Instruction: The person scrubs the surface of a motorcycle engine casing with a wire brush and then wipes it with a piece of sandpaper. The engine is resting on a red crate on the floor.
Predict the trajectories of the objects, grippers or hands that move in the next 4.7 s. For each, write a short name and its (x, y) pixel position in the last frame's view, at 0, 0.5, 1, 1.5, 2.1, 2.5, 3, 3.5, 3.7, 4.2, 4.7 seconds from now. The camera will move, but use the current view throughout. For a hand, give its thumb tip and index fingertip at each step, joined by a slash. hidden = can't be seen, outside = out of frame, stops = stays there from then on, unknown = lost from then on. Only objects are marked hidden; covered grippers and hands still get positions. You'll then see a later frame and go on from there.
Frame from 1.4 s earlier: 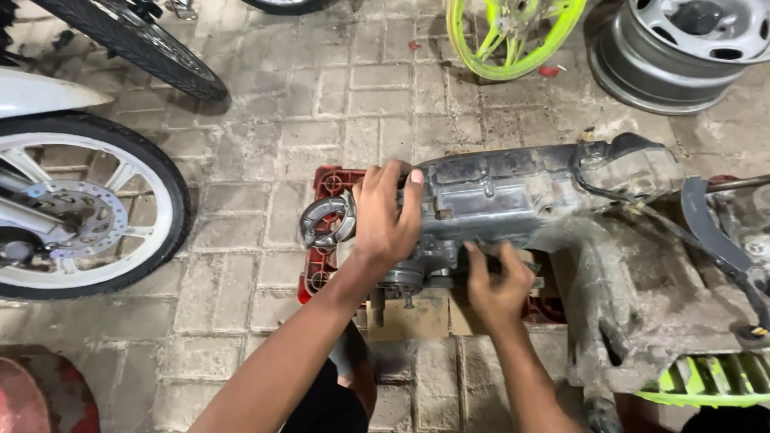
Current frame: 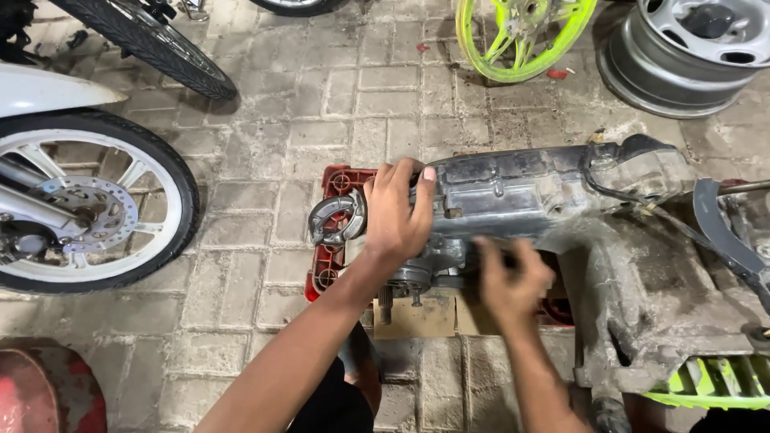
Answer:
small dark piece of sandpaper: (503, 250) (474, 239) (508, 244) (491, 259) (486, 257) (485, 258) (512, 253) (523, 249) (502, 259) (525, 260) (538, 258)
right hand: (479, 236)/(491, 253) (455, 232)/(468, 249) (485, 233)/(500, 253) (482, 251)/(488, 268) (480, 258)/(489, 269) (478, 260)/(487, 272) (490, 248)/(505, 266) (503, 243)/(512, 266) (487, 259)/(501, 273) (505, 250)/(518, 273) (519, 251)/(528, 269)

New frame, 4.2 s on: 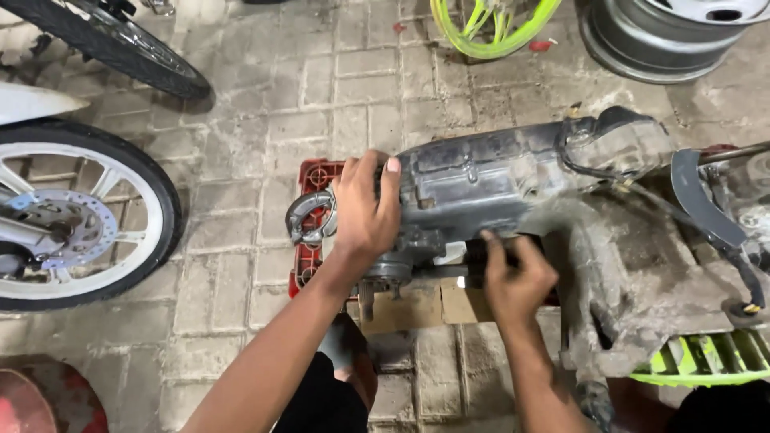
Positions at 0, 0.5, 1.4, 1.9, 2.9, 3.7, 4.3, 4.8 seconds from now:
small dark piece of sandpaper: (505, 239) (519, 237) (498, 241) (495, 249) (474, 244) (498, 245) (498, 247) (476, 249)
right hand: (485, 231)/(499, 254) (499, 231)/(509, 249) (490, 235)/(495, 244) (487, 237)/(490, 250) (470, 238)/(472, 245) (484, 238)/(484, 245) (480, 239)/(482, 247) (463, 240)/(465, 246)

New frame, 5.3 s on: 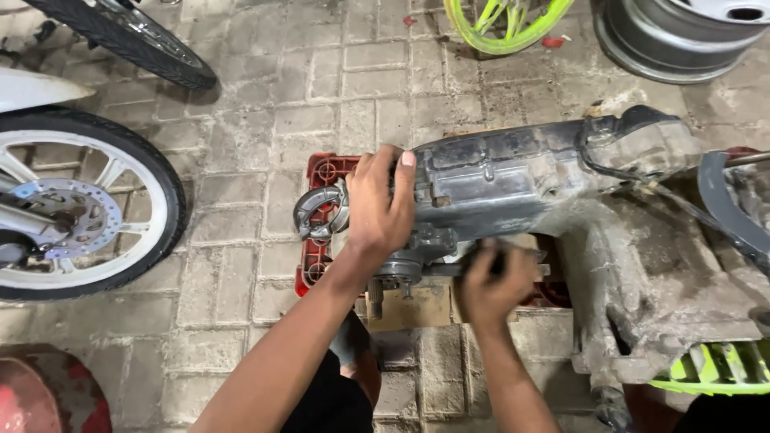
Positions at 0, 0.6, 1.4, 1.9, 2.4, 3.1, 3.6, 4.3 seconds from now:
small dark piece of sandpaper: (499, 251) (498, 252) (484, 252) (482, 251) (504, 246) (491, 242) (500, 247) (500, 237)
right hand: (494, 239)/(496, 245) (493, 242)/(495, 251) (474, 243)/(474, 252) (478, 245)/(477, 253) (490, 241)/(490, 251) (485, 235)/(486, 246) (493, 235)/(492, 241) (495, 229)/(496, 239)

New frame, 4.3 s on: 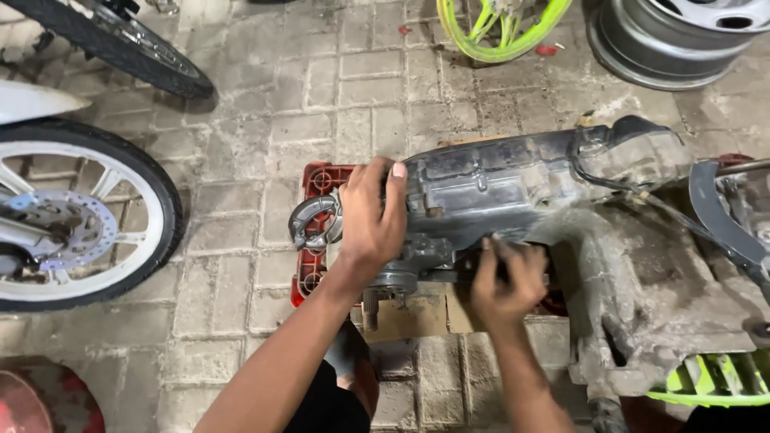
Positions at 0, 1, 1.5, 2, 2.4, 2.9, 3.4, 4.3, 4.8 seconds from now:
small dark piece of sandpaper: (497, 245) (530, 238) (532, 238) (531, 239) (528, 239) (531, 239) (533, 237) (499, 239) (502, 239)
right hand: (492, 237)/(493, 247) (528, 232)/(524, 241) (530, 231)/(526, 239) (530, 229)/(528, 236) (526, 233)/(524, 244) (529, 234)/(529, 240) (526, 227)/(524, 234) (503, 231)/(498, 241) (511, 229)/(502, 239)

